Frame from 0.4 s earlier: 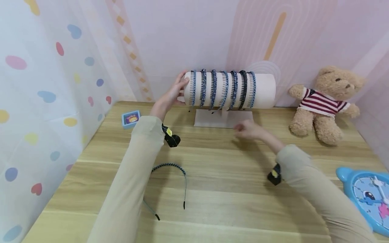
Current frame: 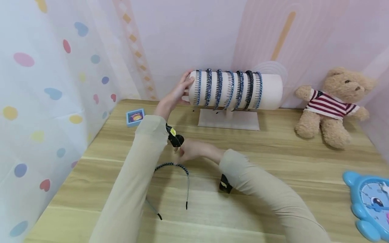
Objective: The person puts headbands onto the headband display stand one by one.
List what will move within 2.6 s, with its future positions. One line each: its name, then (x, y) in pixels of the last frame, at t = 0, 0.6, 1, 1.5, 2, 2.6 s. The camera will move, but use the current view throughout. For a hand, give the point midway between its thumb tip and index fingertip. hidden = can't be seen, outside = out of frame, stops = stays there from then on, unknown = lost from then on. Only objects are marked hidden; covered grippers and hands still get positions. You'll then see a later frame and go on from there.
blue patterned headband: (172, 164) (215, 145) (276, 127) (296, 107) (281, 83) hidden
right hand: (167, 155) (216, 146) (267, 130) (283, 110) (268, 90) unknown

